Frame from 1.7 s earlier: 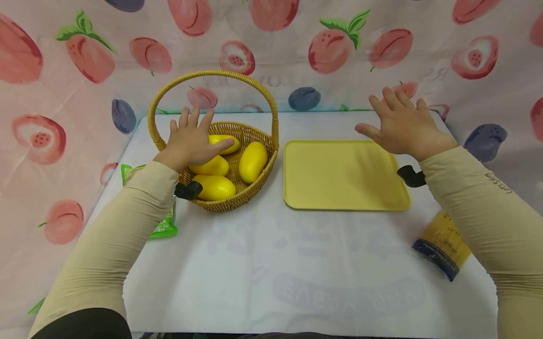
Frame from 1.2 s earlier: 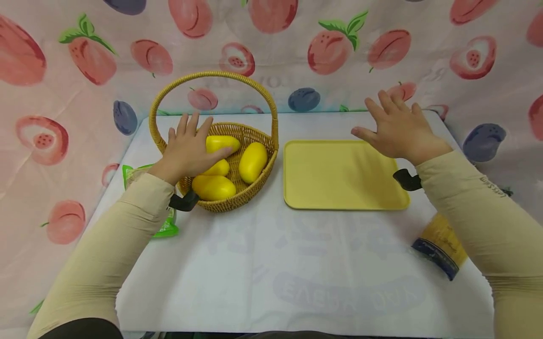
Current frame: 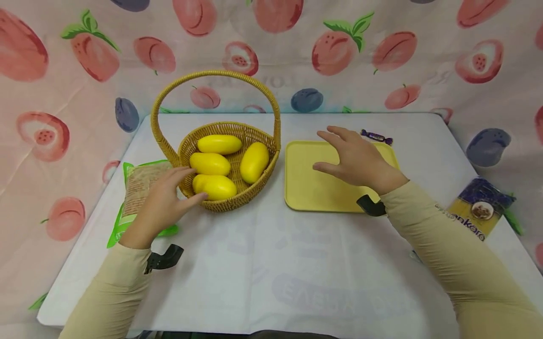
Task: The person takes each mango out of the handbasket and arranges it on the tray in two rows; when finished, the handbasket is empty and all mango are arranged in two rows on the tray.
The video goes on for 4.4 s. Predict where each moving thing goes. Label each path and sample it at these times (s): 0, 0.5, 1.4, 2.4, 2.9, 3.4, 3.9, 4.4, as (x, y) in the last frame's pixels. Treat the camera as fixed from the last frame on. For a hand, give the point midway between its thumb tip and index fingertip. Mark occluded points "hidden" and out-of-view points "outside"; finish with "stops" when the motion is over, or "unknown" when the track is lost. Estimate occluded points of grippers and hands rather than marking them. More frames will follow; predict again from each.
yellow mango: (255, 162) (255, 162) (255, 162) (250, 165) (246, 166) (244, 169) (243, 170) (240, 166)
right hand: (318, 150) (289, 158) (250, 161) (247, 159) (242, 161) stops

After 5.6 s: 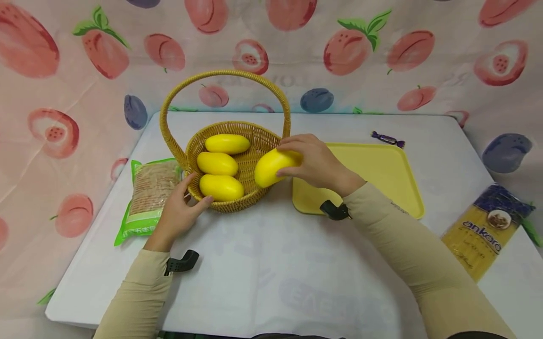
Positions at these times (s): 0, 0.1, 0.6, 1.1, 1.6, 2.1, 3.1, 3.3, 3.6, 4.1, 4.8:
yellow mango: (276, 167) (281, 168) (319, 164) (329, 161) (325, 156) (320, 155) (317, 151) (316, 150) stops
right hand: (279, 162) (285, 163) (322, 161) (333, 156) (327, 149) (324, 149) (324, 147) (322, 146) (320, 145) stops

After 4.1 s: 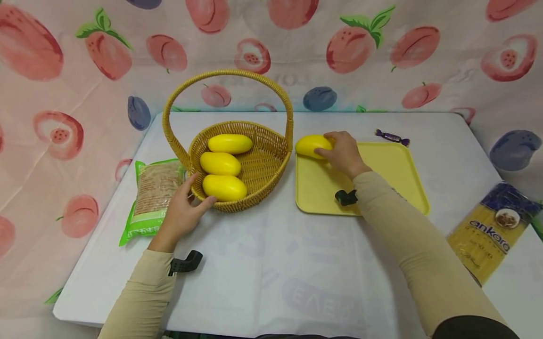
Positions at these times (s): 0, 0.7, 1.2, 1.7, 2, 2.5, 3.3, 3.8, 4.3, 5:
right hand: (321, 143) (321, 143) (325, 140) (316, 149) (296, 158) (260, 171) (237, 179) (228, 183) stops

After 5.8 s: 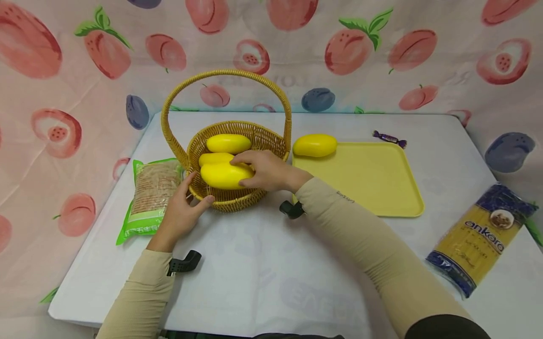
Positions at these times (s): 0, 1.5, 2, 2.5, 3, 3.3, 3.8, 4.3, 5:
yellow mango: (227, 175) (322, 151) (349, 148) (370, 146) (377, 147) (379, 150) stops
right hand: (237, 174) (333, 152) (361, 147) (380, 144) (386, 143) (386, 146) (388, 148) (385, 145) (386, 143)

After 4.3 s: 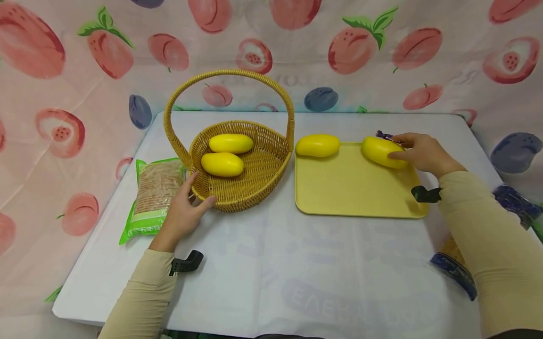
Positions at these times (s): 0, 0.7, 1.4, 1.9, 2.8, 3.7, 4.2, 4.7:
right hand: (389, 145) (389, 143) (385, 145) (385, 145) (387, 142) (350, 146) (304, 161) (267, 165)

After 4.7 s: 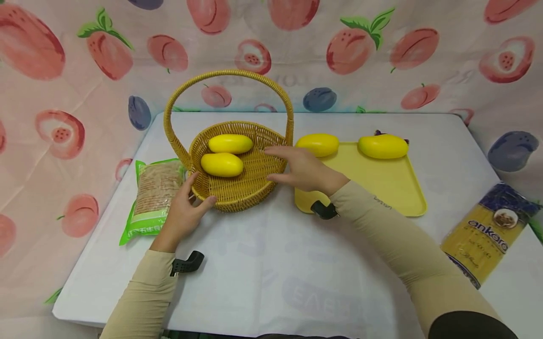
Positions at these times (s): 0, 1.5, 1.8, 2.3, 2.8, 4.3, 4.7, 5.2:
yellow mango: (222, 165) (222, 165) (222, 165) (221, 168) (221, 171) (237, 164) (249, 158) (273, 156)
right hand: (266, 165) (228, 168) (229, 169) (228, 170) (226, 173) (246, 162) (259, 156) (285, 155)

